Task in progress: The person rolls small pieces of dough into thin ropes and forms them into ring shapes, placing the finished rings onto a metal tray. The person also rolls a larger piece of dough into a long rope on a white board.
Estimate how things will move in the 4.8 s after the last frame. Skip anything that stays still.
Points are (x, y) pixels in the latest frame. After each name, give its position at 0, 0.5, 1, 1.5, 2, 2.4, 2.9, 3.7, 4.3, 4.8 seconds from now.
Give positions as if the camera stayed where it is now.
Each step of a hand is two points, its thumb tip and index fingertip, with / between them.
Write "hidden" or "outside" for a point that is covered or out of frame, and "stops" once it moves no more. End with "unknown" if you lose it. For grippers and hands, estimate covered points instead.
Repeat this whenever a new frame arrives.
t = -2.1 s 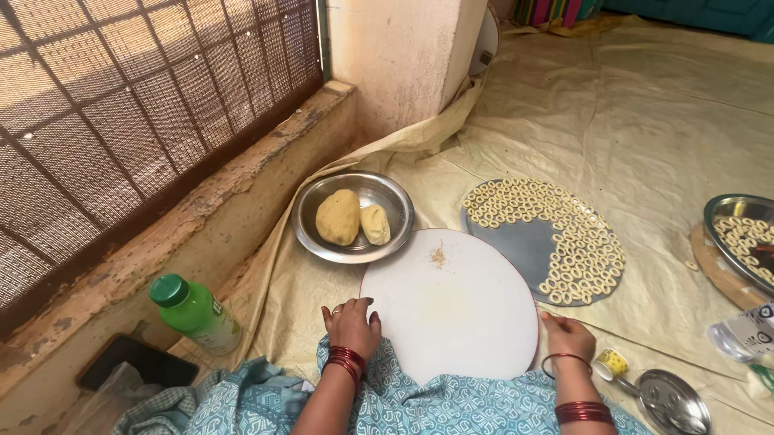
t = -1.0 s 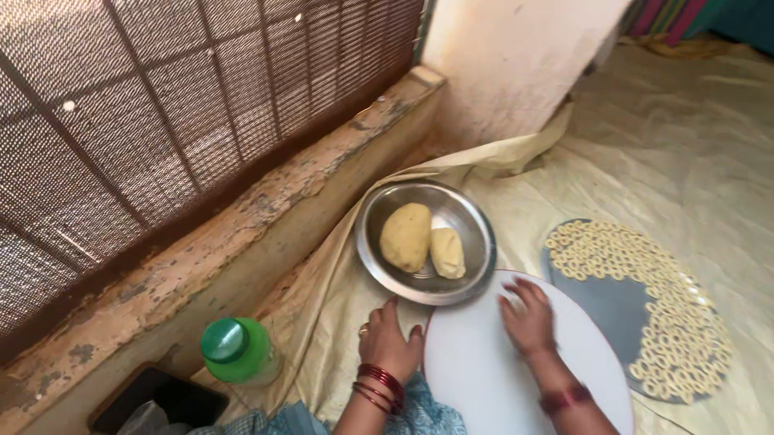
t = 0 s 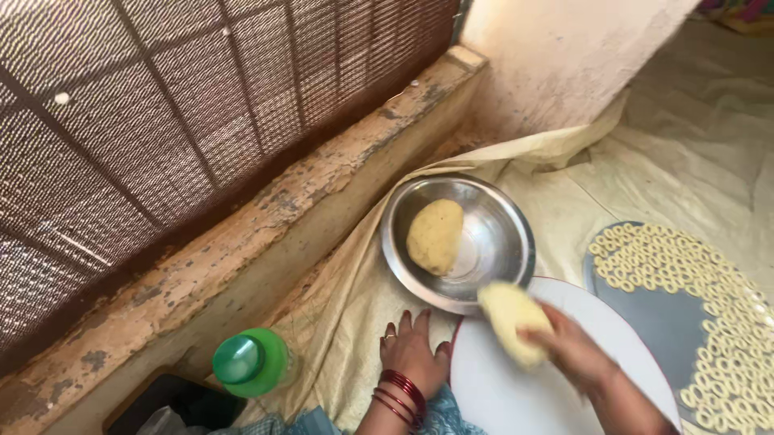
thick pale dough log: (515, 323) (550, 404) (543, 393) (531, 384) (538, 388) (538, 409) (543, 369) (539, 425) (527, 415) (542, 365)
left hand: (447, 350)/(425, 310) (444, 353)/(423, 313) (442, 354)/(422, 315) (449, 365)/(429, 325) (449, 370)/(429, 329) (461, 384)/(441, 341) (455, 378)/(436, 340) (441, 379)/(424, 345) (448, 381)/(431, 345) (454, 382)/(438, 346)
right hand: (524, 331)/(519, 304) outside/(561, 371) (540, 377)/(559, 350) (517, 373)/(541, 345) (539, 358)/(567, 330) (501, 415)/(529, 376) (542, 321)/(566, 301) (502, 429)/(521, 388) (534, 413)/(565, 389) (560, 321)/(599, 320)

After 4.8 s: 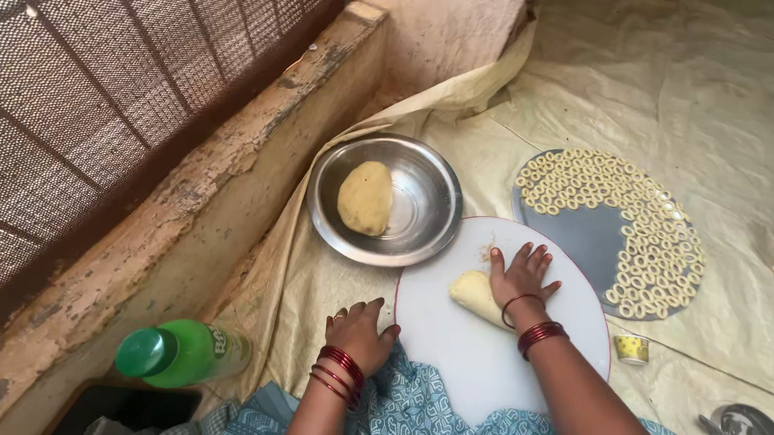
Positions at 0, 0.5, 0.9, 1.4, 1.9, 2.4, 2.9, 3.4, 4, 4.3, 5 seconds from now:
thick pale dough log: (484, 297) (472, 320) (470, 349) (482, 338) (477, 293) (483, 318) (477, 344) (470, 321) (476, 285) (470, 301) (484, 348)
right hand: (495, 252)/(532, 244) (479, 305)/(486, 274) (462, 373)/(476, 329) (430, 345)/(452, 301) (450, 245)/(483, 220) (442, 287)/(462, 258) (448, 357)/(462, 321) (464, 331)/(496, 297) (484, 252)/(505, 232) (477, 288)/(485, 261) (463, 397)/(479, 346)

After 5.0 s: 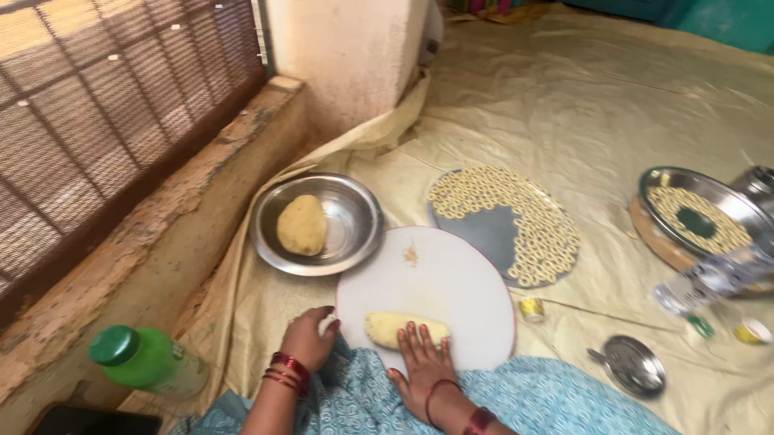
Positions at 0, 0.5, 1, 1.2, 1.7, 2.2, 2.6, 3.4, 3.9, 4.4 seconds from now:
left hand: (337, 323)/(328, 305) (279, 320)/(254, 308) (282, 321)/(256, 303) (293, 322)/(269, 301) (396, 359)/(412, 320) (404, 377)/(419, 332) (404, 380)/(416, 330) (412, 384)/(420, 329) (406, 391)/(416, 336) (405, 388)/(413, 337)
right hand: (392, 372)/(403, 331) (411, 367)/(427, 326) (430, 358)/(443, 325) (439, 347)/(459, 314) (422, 359)/(439, 300) (424, 356)/(422, 321) (425, 355)/(424, 328) (421, 348)/(422, 314) (419, 352)/(419, 330) (419, 344)/(422, 339)

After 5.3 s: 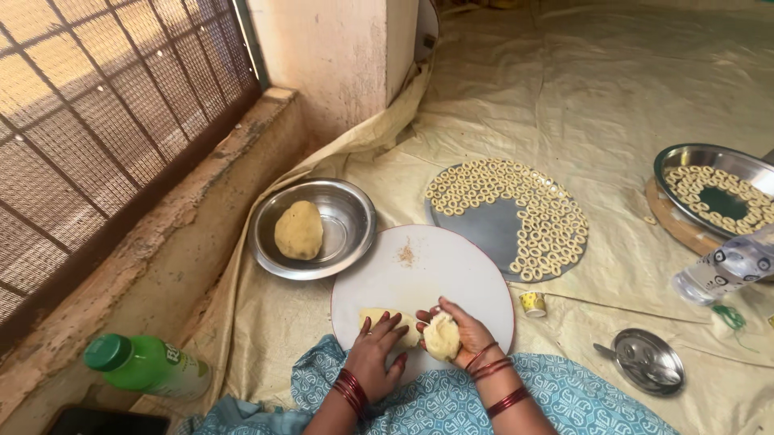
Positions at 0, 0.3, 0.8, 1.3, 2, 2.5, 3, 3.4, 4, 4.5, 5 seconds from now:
thick pale dough log: (389, 326) (390, 333) (382, 330) (382, 330) (382, 330) (382, 330) (382, 330) (382, 330) (382, 330) (382, 330) (365, 326)
small pale dough piece: (441, 337) (444, 337) (433, 342) (392, 375) (378, 373) (419, 358) (370, 354) (372, 378) (362, 383) (453, 331) (442, 322)
left hand: (401, 360)/(405, 328) (390, 326)/(384, 296) (373, 339)/(391, 325) (350, 340)/(389, 310) (348, 355)/(358, 324) (334, 352)/(346, 322) (327, 339)/(368, 313) (325, 338)/(372, 357) (318, 356)/(332, 331) (206, 332)/(230, 300) (199, 327)/(221, 309)
right hand: (445, 298)/(435, 309) (445, 308)/(442, 306) (456, 296)/(426, 301) (406, 365)/(397, 328) (393, 351)/(378, 319) (440, 309)/(409, 341) (440, 302)/(407, 294) (438, 303)/(405, 297) (368, 370)/(358, 360) (432, 314)/(444, 287) (357, 341)/(359, 306)

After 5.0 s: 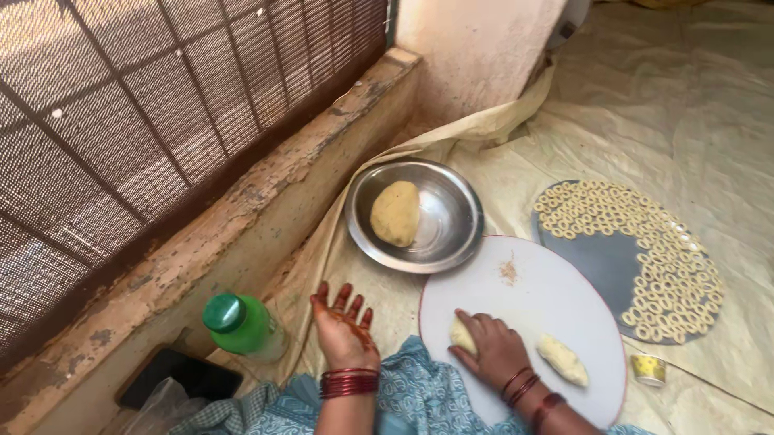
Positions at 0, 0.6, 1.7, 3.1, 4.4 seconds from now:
thick pale dough log: (472, 338) (446, 223) (435, 227) stops
small pale dough piece: (562, 360) hidden (500, 319) (507, 325) (507, 325)
left hand: (311, 297)/(326, 279) (314, 278)/(331, 267) (326, 277)/(350, 269) (425, 313)/(414, 302) (422, 313)/(409, 302)
right hand: (455, 349)/(461, 312) (450, 199)/(463, 198) (493, 323)/(486, 295) (528, 290)/(510, 271) (525, 319)/(516, 315)

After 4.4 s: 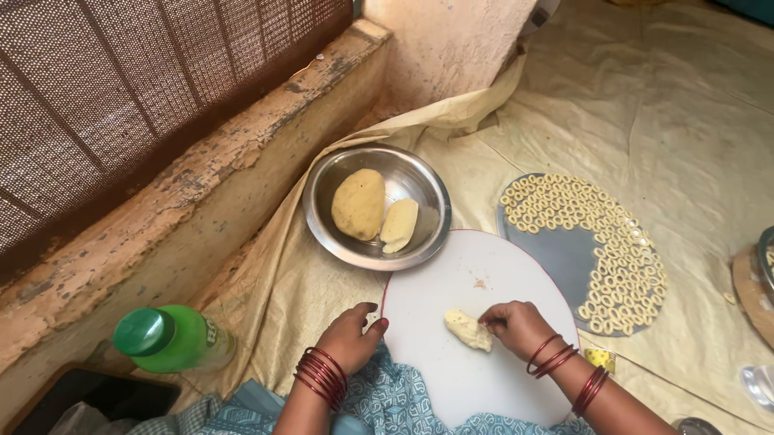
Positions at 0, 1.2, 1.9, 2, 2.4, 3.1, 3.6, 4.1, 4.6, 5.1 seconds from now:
small pale dough piece: (468, 330) (468, 330) (475, 307) (481, 297) (492, 271) (475, 337) (455, 364) (468, 327) (451, 359) (495, 350)
left hand: (385, 322)/(371, 307) (452, 427)/(417, 406) (443, 425)/(423, 410) (443, 419)/(424, 406) (444, 411)/(421, 407) (428, 354)/(407, 353) (410, 335)/(387, 334) (413, 347)/(390, 343) (450, 434)/(439, 421) outside
right hand: (490, 325)/(481, 320) (488, 321)/(488, 318) (451, 325)/(478, 296) (466, 291)/(486, 269) (484, 240)/(501, 221) (483, 315)/(480, 309) (445, 365)/(449, 328) (458, 282)/(479, 254) (440, 353)/(433, 320) (476, 363)/(482, 325)

